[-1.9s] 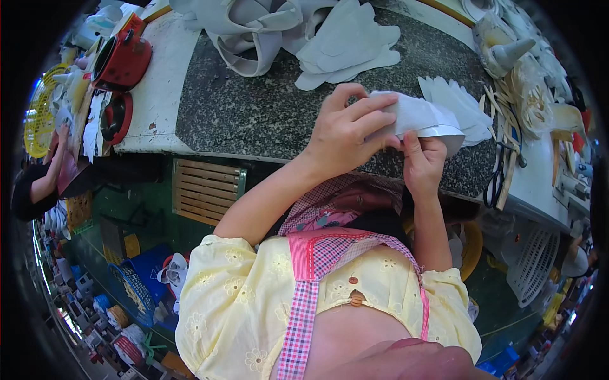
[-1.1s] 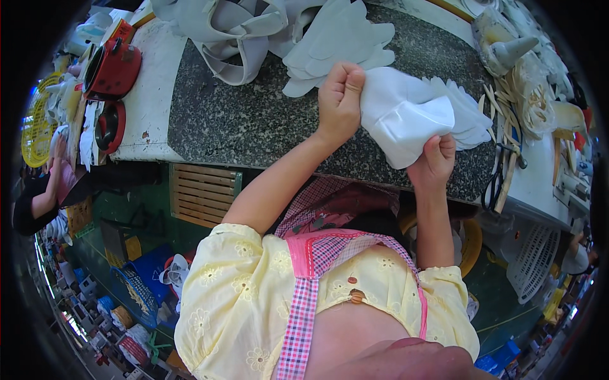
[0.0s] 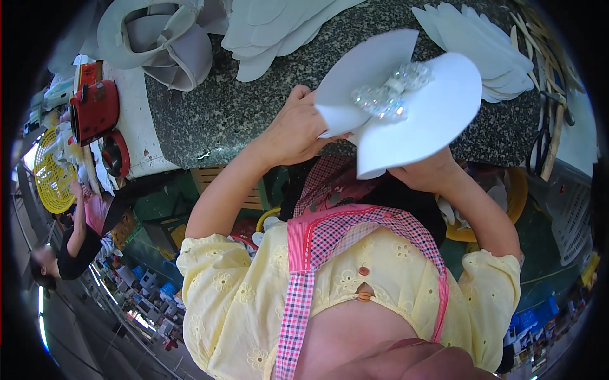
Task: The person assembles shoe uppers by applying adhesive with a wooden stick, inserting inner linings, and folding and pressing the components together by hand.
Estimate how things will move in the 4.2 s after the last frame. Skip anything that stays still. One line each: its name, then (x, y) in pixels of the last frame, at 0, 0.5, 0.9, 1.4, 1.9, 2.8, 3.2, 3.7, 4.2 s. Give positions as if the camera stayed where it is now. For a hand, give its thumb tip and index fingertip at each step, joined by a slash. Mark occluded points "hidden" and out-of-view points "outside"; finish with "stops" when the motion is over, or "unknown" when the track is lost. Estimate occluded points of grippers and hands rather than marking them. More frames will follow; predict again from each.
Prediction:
white shoe upper with jeweled bow: (400, 103) (386, 71) (378, 68) stops
white heel lining insert: hidden hidden hidden hidden (74, 122) (92, 99) (92, 99) (86, 109) (77, 153)
left hand: (339, 136)/(354, 123) (271, 24)/(266, 7) (259, 27)/(263, 13) unknown
right hand: (386, 156)/(381, 147) (411, 119)/(417, 92) (337, 168)/(326, 147) (274, 92)/(265, 32) (285, 109)/(261, 81) (292, 111)/(271, 84) (292, 105)/(270, 84) (287, 107)/(265, 84) (243, 137)/(233, 132)

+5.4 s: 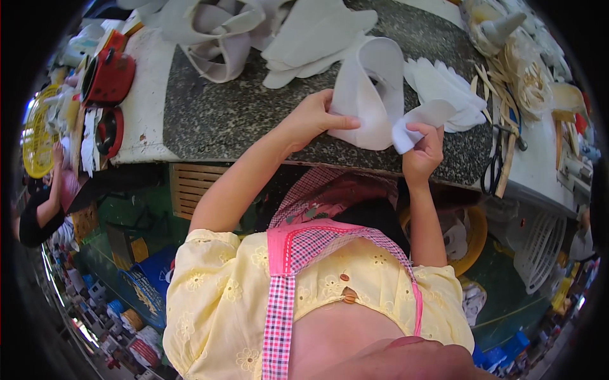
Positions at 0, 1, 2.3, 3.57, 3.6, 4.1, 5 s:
white shoe upper with jeweled bow: (367, 95) (335, 106) (356, 120) (362, 96) (363, 93) (364, 96) (332, 91)
white heel lining insert: (422, 119) (370, 156) hidden (355, 130) (355, 126) (361, 125) (339, 121)
left hand: (358, 120)/(355, 99) (330, 134)/(334, 129) (320, 132)/(329, 113) (325, 133)/(346, 108) (325, 132)/(345, 108) (323, 137)/(348, 121) (314, 148)/(323, 142)
right hand: (400, 128)/(409, 122) (372, 149)/(369, 136) (353, 133)/(353, 122) (373, 110)/(379, 95) (374, 110)/(380, 94) (399, 111)/(399, 95) (340, 139)/(338, 114)

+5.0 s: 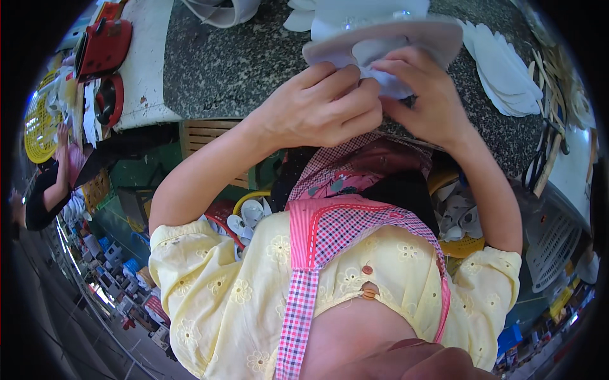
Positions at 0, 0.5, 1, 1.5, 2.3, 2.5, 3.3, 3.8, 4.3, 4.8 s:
white shoe upper with jeweled bow: (381, 40) (382, 58) (372, 44) (394, 33) (387, 45) (386, 44) (350, 68) (355, 51) (359, 72) (338, 61)
white heel lining insert: (385, 78) hidden hidden hidden hidden (388, 76) (375, 71) (367, 69) (361, 75) (355, 82)
left hand: (351, 108)/(365, 102) (353, 115)/(367, 98) (380, 84)/(378, 79) (409, 68)/(408, 60) (382, 100)/(385, 92) (370, 128)/(380, 113) (345, 113)/(354, 101) (354, 98)/(357, 89) (341, 157)/(339, 153) (328, 109)/(354, 80)
right hand: (383, 100)/(384, 69) (390, 76)/(403, 72) (397, 57)/(397, 52) (411, 48)/(412, 44) (403, 49)/(406, 42) (392, 61)/(397, 51) (389, 86)/(376, 77) (383, 76)/(384, 70) (387, 82)/(385, 73) (394, 99)/(378, 87)

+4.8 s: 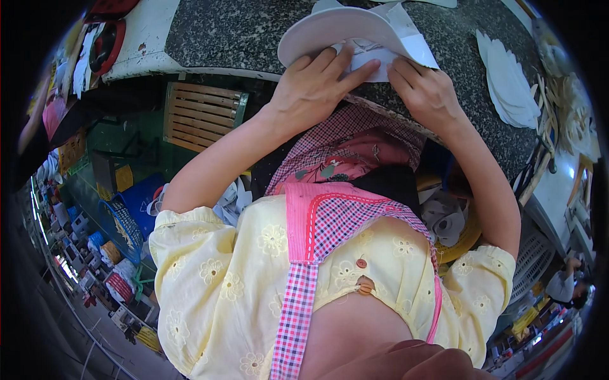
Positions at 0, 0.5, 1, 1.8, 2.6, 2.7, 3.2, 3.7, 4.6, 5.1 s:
white shoe upper with jeweled bow: (357, 38) (364, 44) (360, 34) (363, 33) (359, 29) (365, 46) (415, 40) (426, 37) (459, 42) (447, 32)
white heel lining insert: (369, 61) (373, 67) (385, 58) (384, 54) (378, 52) (363, 67) (415, 65) (423, 63) (435, 58) (442, 56)
left hand: (335, 82)/(370, 58) (352, 88)/(367, 76) (360, 74)/(362, 67) (363, 76)/(366, 70) (357, 84)/(360, 75) (343, 126)/(345, 117) (383, 89)/(406, 71) (392, 94)/(400, 83) (477, 79)/(468, 34) (390, 56)/(422, 58)
right hand: (403, 85)/(390, 71) (408, 93)/(394, 73) (403, 96)/(393, 76) (397, 92)/(394, 78) (395, 92)/(391, 76) (400, 94)/(393, 77) (440, 82)/(432, 59) (434, 98)/(423, 78) (495, 85)/(486, 63) (449, 91)/(449, 83)

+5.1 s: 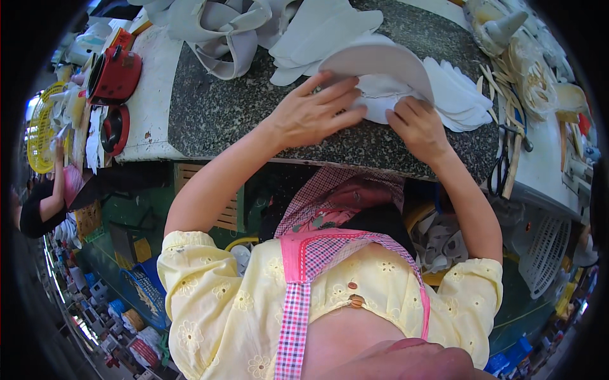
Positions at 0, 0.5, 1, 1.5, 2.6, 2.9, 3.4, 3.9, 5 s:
white shoe upper with jeweled bow: (379, 74) (380, 70) (376, 92) (390, 88) (382, 83) (372, 79) (372, 82) (360, 98) (348, 90)
white heel lining insert: (381, 98) (377, 92) (386, 114) (392, 111) (393, 108) (391, 105) (381, 108) (366, 118) (362, 112)
left hand: (338, 116)/(362, 109) (363, 115)/(364, 115) (371, 135)/(370, 136) (366, 137)/(372, 123) (371, 138)/(369, 132) (371, 134)/(370, 126) (362, 133)/(359, 124) (349, 140)/(364, 126) (339, 132)/(353, 119)
right hand: (398, 126)/(396, 118) (379, 104)/(382, 94) (405, 102)/(403, 110) (421, 97)/(420, 101) (395, 123)/(397, 113) (394, 128)/(393, 122) (392, 128)/(386, 114) (394, 129)/(382, 115) (399, 127)/(393, 119)

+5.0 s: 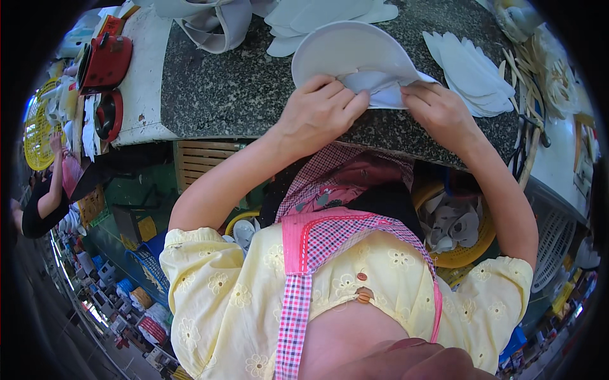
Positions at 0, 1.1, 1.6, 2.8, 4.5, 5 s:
white shoe upper with jeweled bow: (360, 63) (380, 134) (411, 33) (389, 60) (409, 64) (408, 63)
white heel lining insert: (376, 88) hidden (401, 58) (399, 83) (412, 91) (411, 93)
left hand: (349, 109)/(366, 95) (410, 132)/(408, 100) (369, 74)/(381, 68) (369, 119)/(370, 121) (376, 124)/(371, 121) (374, 122)/(371, 119)
right hand: (415, 107)/(410, 98) (434, 142)/(430, 85) (414, 103)/(418, 80) (421, 69)/(423, 74) (412, 92)/(408, 80) (408, 98)/(407, 83)

